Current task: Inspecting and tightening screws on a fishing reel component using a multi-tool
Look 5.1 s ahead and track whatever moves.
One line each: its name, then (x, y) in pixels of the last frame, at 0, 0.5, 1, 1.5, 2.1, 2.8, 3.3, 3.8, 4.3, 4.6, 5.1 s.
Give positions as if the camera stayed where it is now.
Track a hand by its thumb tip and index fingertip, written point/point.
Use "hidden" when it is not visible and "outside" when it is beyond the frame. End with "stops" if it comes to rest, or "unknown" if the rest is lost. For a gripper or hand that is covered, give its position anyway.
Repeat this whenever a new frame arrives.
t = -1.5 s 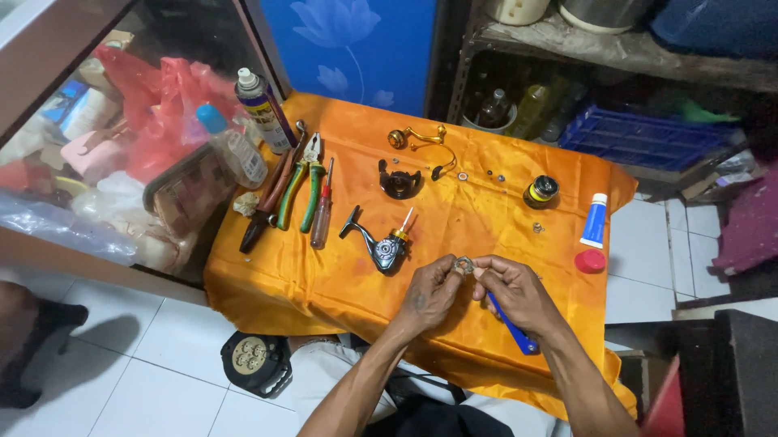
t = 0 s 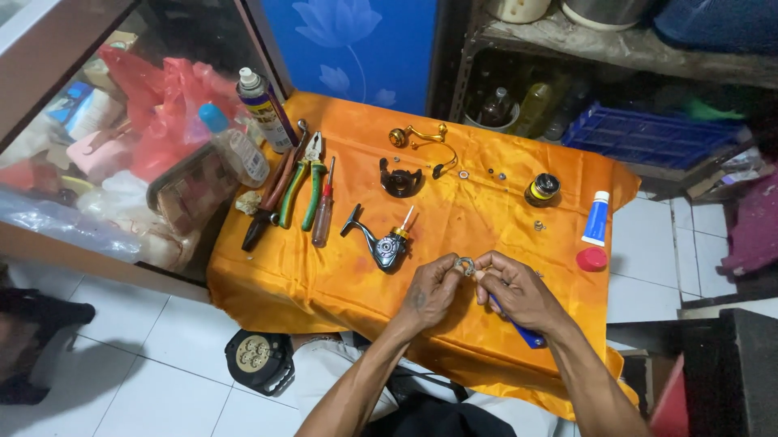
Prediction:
blue multi-tool: (517, 322) (515, 314) (505, 293) (503, 288) (503, 289) (502, 288) (500, 290) (504, 287) (504, 288) (505, 291) (511, 318)
right hand: (477, 276)/(467, 275) (478, 273)/(470, 272) (483, 273)/(470, 258) (480, 271)/(470, 266) (478, 272)/(467, 263) (479, 270)/(467, 264) (475, 274)/(467, 263) (483, 267)/(470, 263) (484, 270)/(472, 267) (477, 277)/(470, 267) (482, 275)/(476, 273)

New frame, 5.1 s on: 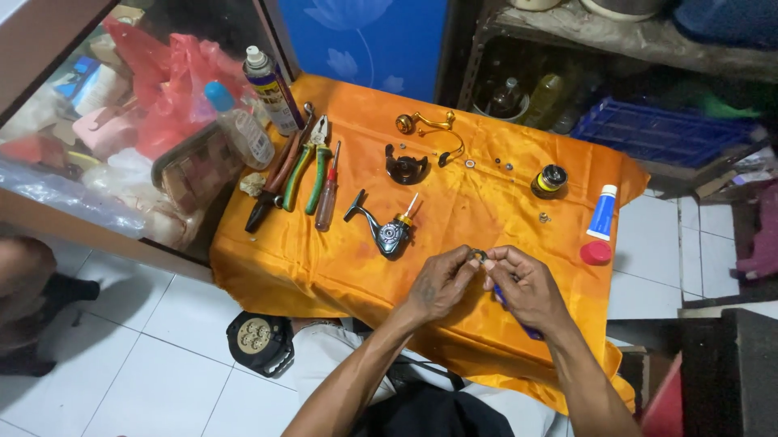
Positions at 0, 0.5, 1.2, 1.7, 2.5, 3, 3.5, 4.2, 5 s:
blue multi-tool: (514, 310) (507, 283) (506, 283) (508, 280) stops

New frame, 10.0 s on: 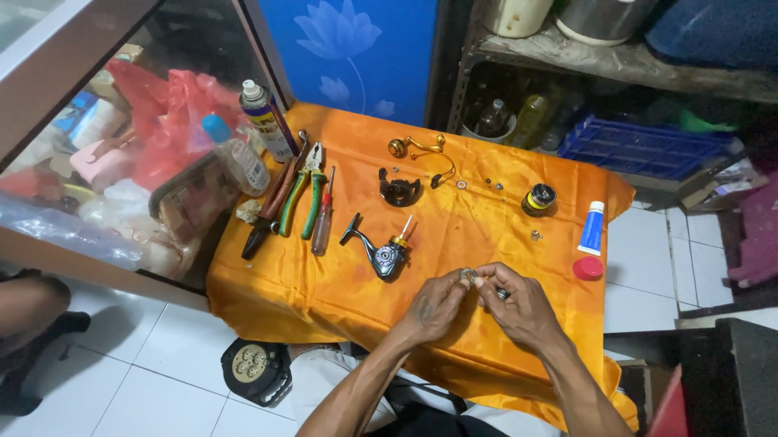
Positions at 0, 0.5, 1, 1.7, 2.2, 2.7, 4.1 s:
small metal ring-shaped reel part: (468, 276) (462, 274) (468, 280) (478, 294) (477, 284) (467, 276) (468, 275)
left hand: (465, 281)/(464, 295) (457, 277)/(455, 295) (467, 286)/(460, 298) (476, 296)/(464, 313) (475, 291)/(474, 301) (466, 279)/(465, 294) (464, 281)/(462, 294)
right hand: (482, 287)/(473, 281) (490, 295)/(489, 274) (480, 300)/(481, 272) (488, 293)/(485, 298) (485, 287)/(482, 294) (483, 293)/(474, 266) (486, 290)/(471, 271)

